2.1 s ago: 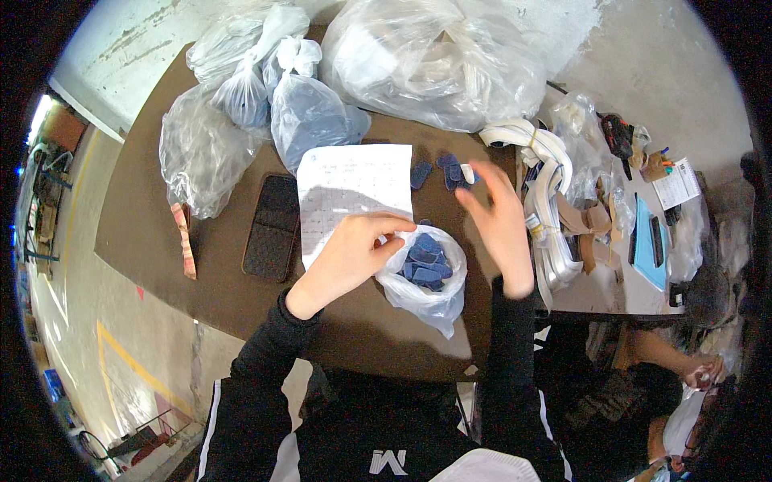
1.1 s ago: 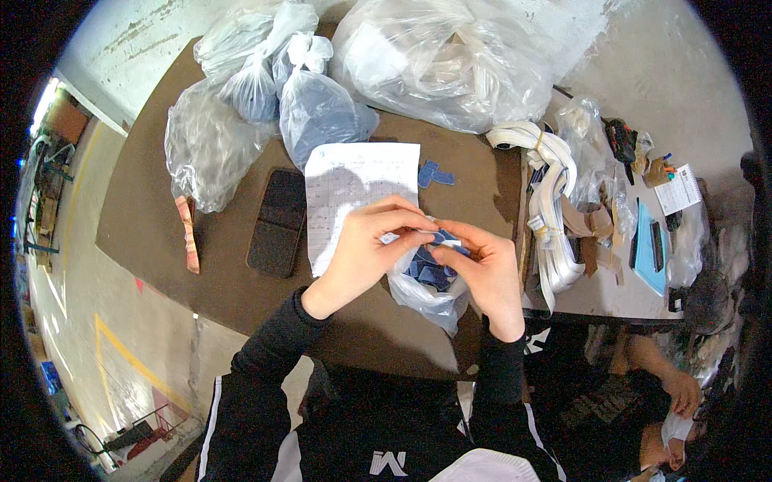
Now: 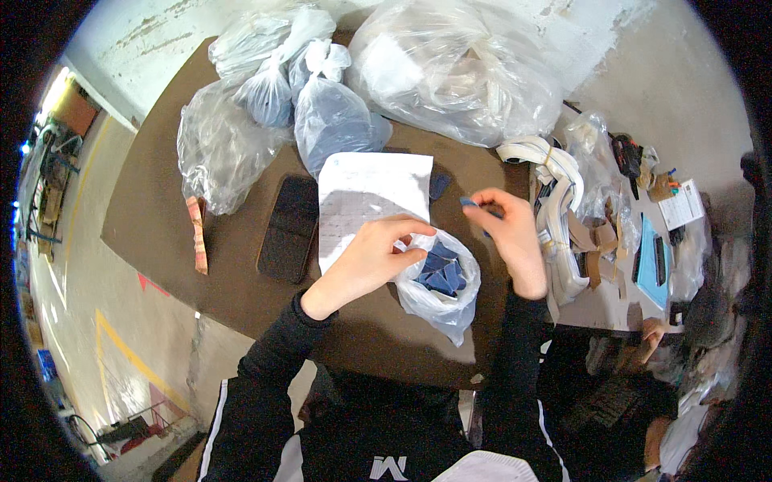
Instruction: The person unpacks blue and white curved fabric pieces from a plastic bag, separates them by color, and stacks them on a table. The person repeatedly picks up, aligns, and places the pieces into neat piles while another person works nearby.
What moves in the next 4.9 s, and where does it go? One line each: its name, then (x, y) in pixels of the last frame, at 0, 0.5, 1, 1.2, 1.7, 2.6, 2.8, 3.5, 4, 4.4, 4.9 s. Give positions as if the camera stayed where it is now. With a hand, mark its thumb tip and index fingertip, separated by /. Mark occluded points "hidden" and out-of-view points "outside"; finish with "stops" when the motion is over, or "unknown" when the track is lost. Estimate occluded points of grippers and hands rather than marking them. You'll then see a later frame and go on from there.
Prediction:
small plastic bag of blue tabs: (439, 283) (440, 282) (438, 289) (445, 294) (448, 309) (491, 314) (483, 303) (481, 320) (483, 330) (533, 331) (497, 346)
few loose blue fabric tabs: (439, 186) (444, 176) (452, 272) hidden hidden hidden hidden hidden hidden hidden hidden
left hand: (425, 255)/(434, 234) (422, 252)/(437, 232) (426, 259)/(436, 217) (443, 270)/(460, 232) (570, 365)/(579, 356) (463, 347)/(462, 330) (466, 348)/(463, 329) (493, 292)/(541, 214) (508, 323)/(528, 250) (526, 325)/(550, 261) (507, 354)/(527, 283)
right hand: (466, 216)/(471, 206) (439, 184)/(450, 168) (462, 286)/(458, 262) (505, 297)/(502, 268) (584, 352)/(613, 314) (516, 209)/(515, 193) (454, 236)/(457, 222) (529, 213)/(533, 205) (513, 295)/(518, 270) (553, 371)/(560, 322) (528, 336)/(529, 322)

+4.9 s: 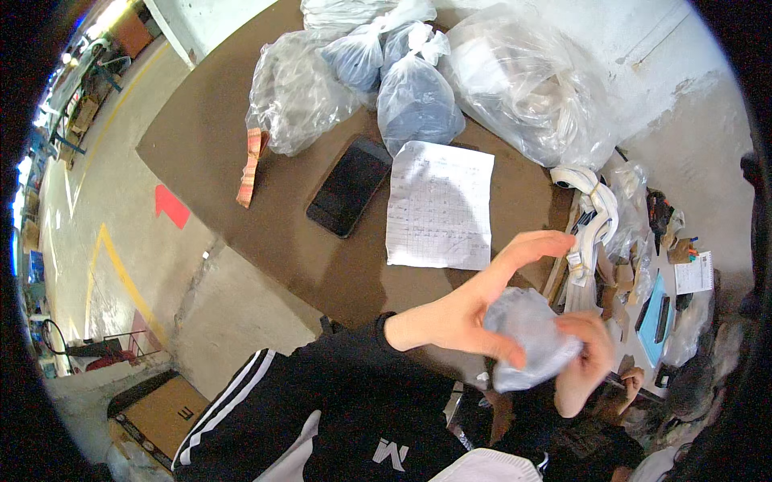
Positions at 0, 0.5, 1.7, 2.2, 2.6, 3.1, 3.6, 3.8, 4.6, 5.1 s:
small plastic bag of blue tabs: (528, 337) (535, 321) (509, 307) (488, 296) (510, 287) (465, 268) (482, 269) (488, 281) (504, 264) (483, 298)
left hand: (546, 339)/(576, 278) (530, 322)/(537, 320) (517, 310)/(533, 292) (489, 260)/(501, 265) (476, 300)/(493, 285) (452, 262)/(464, 256) (456, 276)/(466, 271) (477, 280)/(474, 277) (506, 276)/(502, 273) (475, 293)/(475, 277)
right hand: (550, 339)/(555, 326) (556, 364)/(570, 334) (563, 330)/(572, 338) (563, 310)/(563, 328) (500, 304)/(507, 300) (479, 291)/(495, 266) (476, 309)/(477, 292) (491, 298)/(496, 285) (504, 286)/(516, 280) (590, 303)/(604, 298)

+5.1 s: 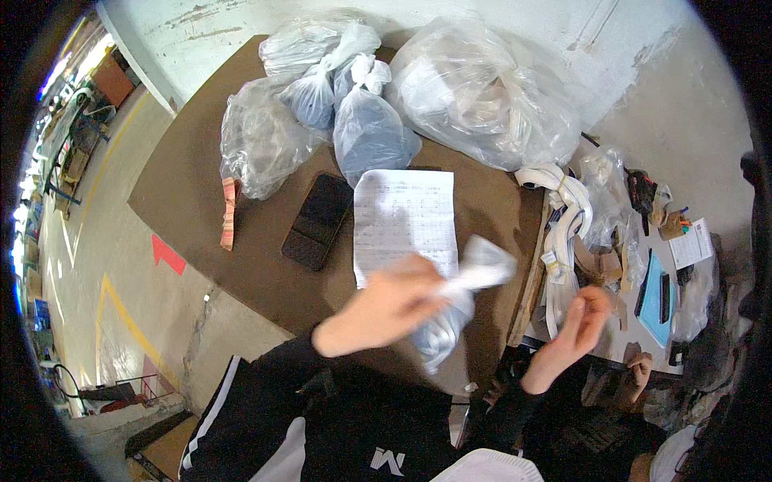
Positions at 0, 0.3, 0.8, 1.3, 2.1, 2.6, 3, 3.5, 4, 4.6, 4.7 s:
small plastic bag of blue tabs: (449, 311) (237, 193) (214, 219) stops
bundle of long blue and white curved fabric pieces: (560, 259) (560, 253) (458, 256) (437, 287) (447, 293) (449, 291) (446, 298) (434, 323) (441, 301) (431, 266) (434, 271)
small banded bundle of white labels: (549, 258) (549, 259) (475, 260) (466, 276) (480, 277) (489, 277) stops
yellow rubber band: hidden hidden hidden hidden (455, 286) (453, 289) (446, 294) (450, 318) (470, 286) (471, 300) (471, 302)
left hand: (441, 307)/(439, 292) (223, 208)/(223, 190) (459, 260)/(471, 243) (450, 266)/(467, 269) (460, 295)/(471, 295) (454, 311)/(470, 288) (451, 319)/(467, 275) (451, 341)/(477, 302) (454, 318)/(469, 282) (450, 276)/(449, 257) (456, 279)/(448, 248)
right hand: (570, 299)/(584, 291) (554, 282)/(576, 259) (471, 285)/(494, 248) (458, 291)/(478, 260) (493, 283)/(502, 274) (508, 299)/(513, 289) (464, 308)/(470, 303) (524, 323)/(476, 284) (496, 303)/(501, 295) (478, 299)/(494, 263) (421, 303)/(463, 261)

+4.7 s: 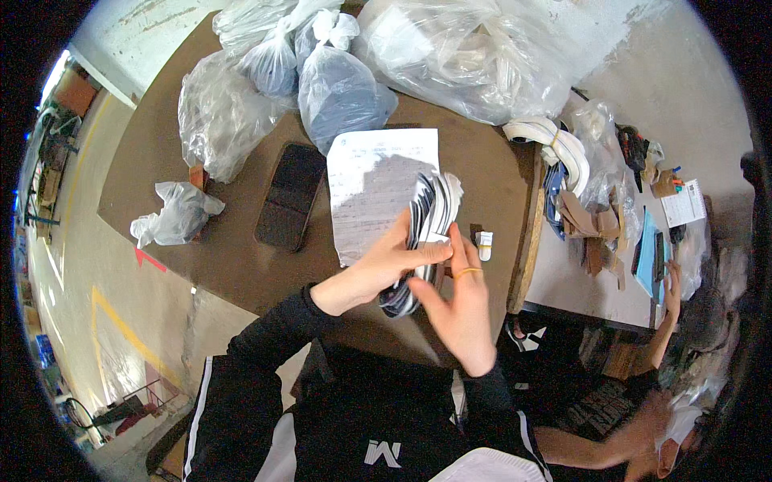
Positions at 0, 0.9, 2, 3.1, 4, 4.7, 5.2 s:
bundle of long blue and white curved fabric pieces: (425, 241) (443, 264) (450, 254) (429, 254) stops
yellow rubber band: (468, 272) (480, 274) hidden hidden (499, 273) (506, 257) (496, 252)
stack of short blue curved fabric pieces: hidden (460, 252) (482, 239) (476, 229) (444, 215) (445, 212) (436, 206)
second stack of short blue curved fabric pieces: hidden hidden hidden hidden (459, 264) (463, 270) (490, 261)
left hand: (451, 249)/(437, 213) (452, 261)/(455, 233) (477, 258)/(447, 192) (465, 250)/(477, 226) (446, 243)/(429, 211) (448, 243)/(431, 218) (431, 196)/(450, 202)
right hand: (414, 277)/(456, 227) (451, 279)/(452, 267) (478, 266)/(501, 236) (478, 249)/(489, 224) (479, 267)/(487, 238) (471, 259)/(482, 244) (499, 253)/(511, 228)

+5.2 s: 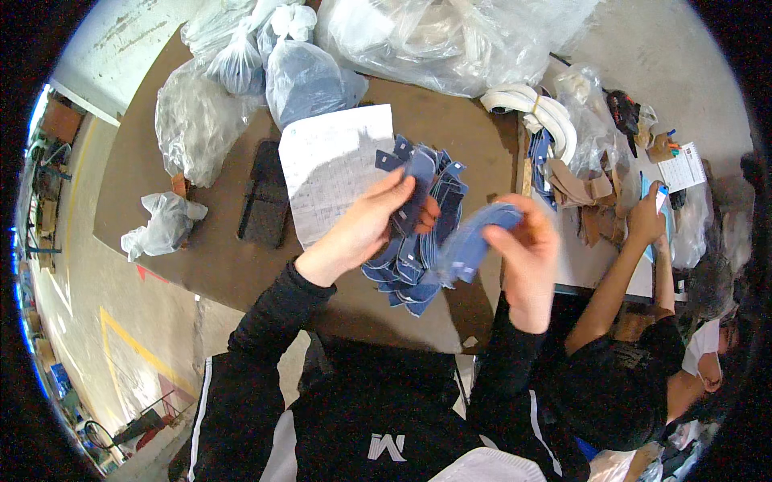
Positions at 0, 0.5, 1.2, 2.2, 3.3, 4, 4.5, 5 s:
yellow rubber band: (483, 228) (464, 222) (486, 208) hidden (498, 191) (478, 191) stops
stack of short blue curved fabric pieces: (414, 187) (421, 218) (429, 215) (436, 197) (426, 193) (428, 198) stops
left hand: (407, 176)/(429, 181) (421, 190)/(440, 194) (422, 196)/(445, 209) (430, 211)/(449, 212) (410, 187)/(418, 176) (411, 189)/(422, 186) (415, 190)/(427, 196) (418, 180)/(434, 175)
right hand: (482, 228)/(492, 201) (407, 253)/(443, 158) (436, 216)/(455, 165) (444, 198)/(442, 159) (450, 182)/(459, 166) (438, 187)/(440, 185) (456, 182)/(454, 170) (439, 186)/(448, 155)

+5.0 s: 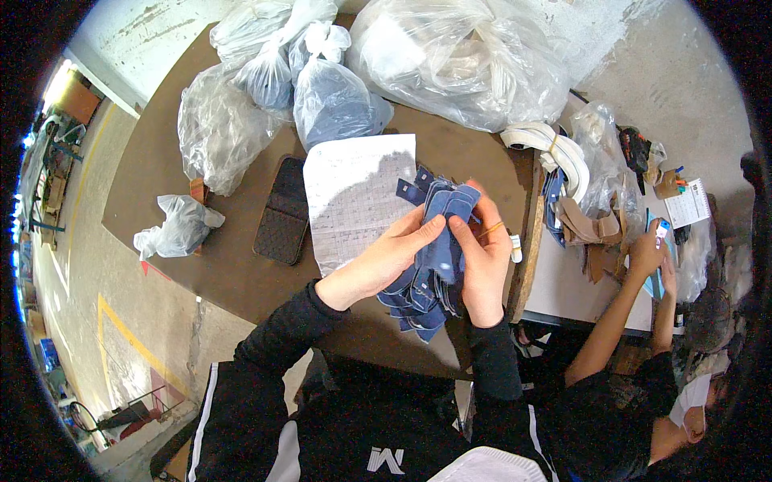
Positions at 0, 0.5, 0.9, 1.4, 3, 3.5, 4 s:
yellow rubber band: (493, 228) (499, 232) (490, 230) (515, 235) (493, 225) (495, 221) hidden
stack of short blue curved fabric pieces: (446, 229) (435, 229) (431, 224) (442, 227) (439, 222) (440, 223) (449, 220)
left hand: (437, 212)/(451, 207) (418, 195)/(446, 210) (431, 212)/(449, 203) (438, 225)/(455, 211) (431, 217)/(438, 212) (428, 211)/(440, 208) (435, 224)/(436, 228)
right hand: (456, 219)/(466, 189) (448, 227)/(475, 182) (437, 232)/(455, 208) (468, 217)/(482, 204) (472, 216)/(462, 200) (475, 217)/(466, 203) (463, 218)/(473, 199)

